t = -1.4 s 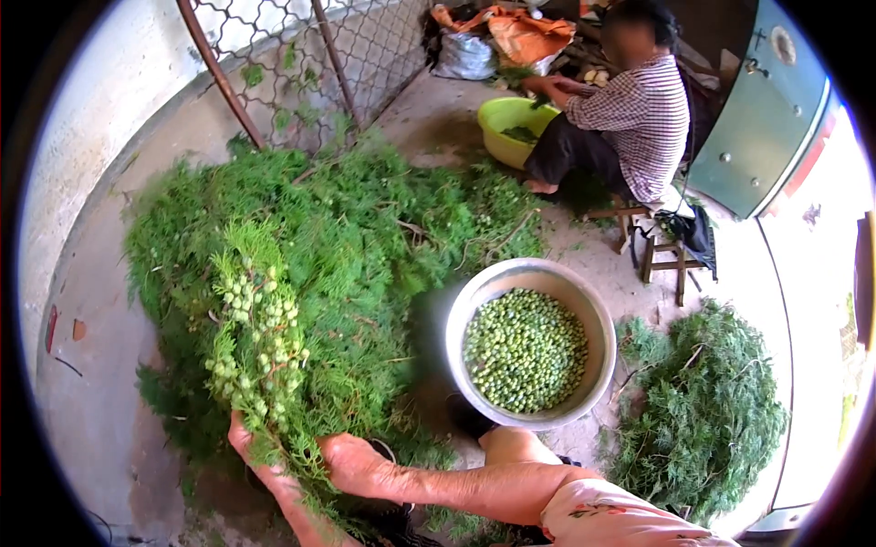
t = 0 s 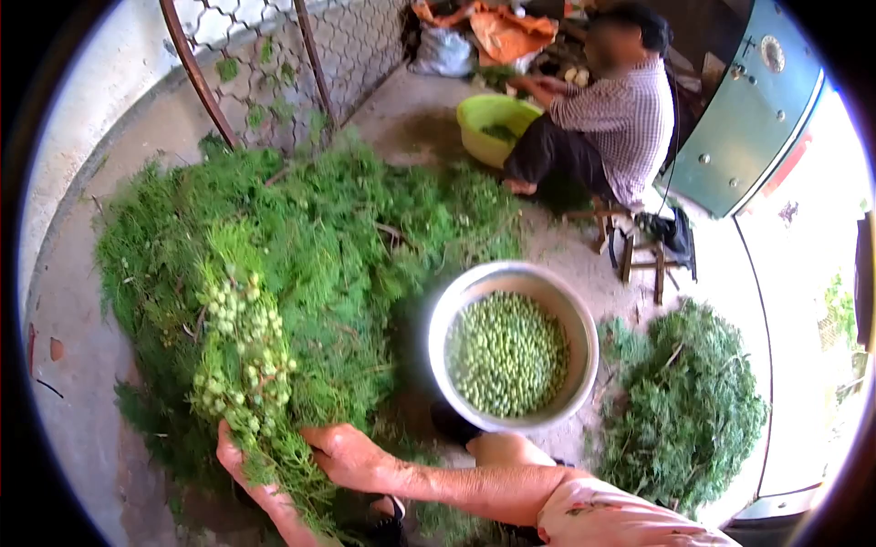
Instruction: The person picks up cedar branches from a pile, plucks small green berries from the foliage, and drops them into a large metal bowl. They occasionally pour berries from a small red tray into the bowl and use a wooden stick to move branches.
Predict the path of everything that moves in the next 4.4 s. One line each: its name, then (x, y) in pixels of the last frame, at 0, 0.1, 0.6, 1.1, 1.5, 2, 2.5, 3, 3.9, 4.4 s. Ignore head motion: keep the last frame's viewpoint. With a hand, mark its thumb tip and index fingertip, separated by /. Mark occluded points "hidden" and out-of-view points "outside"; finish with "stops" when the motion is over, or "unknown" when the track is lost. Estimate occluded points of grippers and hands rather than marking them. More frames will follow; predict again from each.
cedar branch with green berries: (249, 358) (251, 357) (274, 365) (262, 357) (264, 354) (268, 357) (284, 352) (287, 380) (309, 372) (311, 353)
left hand: (246, 416)/(250, 399) (248, 419)/(253, 403) (252, 416)/(263, 404) (262, 415)/(255, 400) (267, 417)/(259, 408) (262, 416)/(252, 407) (271, 413)/(266, 403) (268, 433)/(270, 425) (274, 423)/(280, 414) (290, 415)/(279, 399)
right hand: (319, 451)/(307, 440) (318, 453)/(313, 445) (317, 464)/(315, 457) (413, 308)/(434, 273) (412, 306)/(459, 265) (405, 307)/(455, 269) (362, 351)/(369, 317) (397, 349)/(391, 337) (510, 432)/(511, 427) (551, 423)/(554, 419)

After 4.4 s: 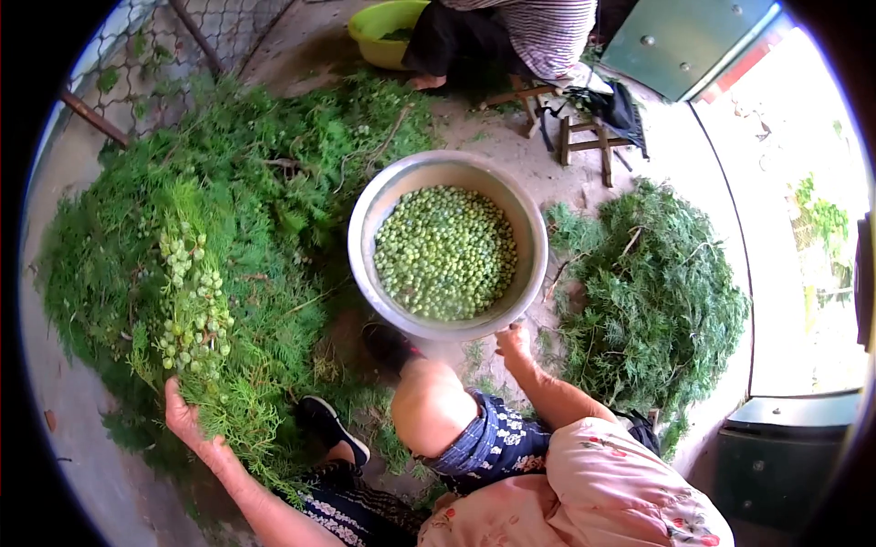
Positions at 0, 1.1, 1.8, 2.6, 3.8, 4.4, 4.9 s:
cedar branch with green berries: (196, 317) (221, 331) (244, 336) (255, 345) (131, 440) hidden outside
left hand: (193, 386)/(180, 373) (214, 394)/(201, 387) (234, 390)/(210, 380) (231, 403)/(215, 390) (146, 508)/(148, 498) unknown
right hand: (496, 331)/(500, 326) (466, 250)/(463, 250) (453, 256)/(451, 253) (426, 289)/(412, 280) (472, 308)/(466, 295) outside outside

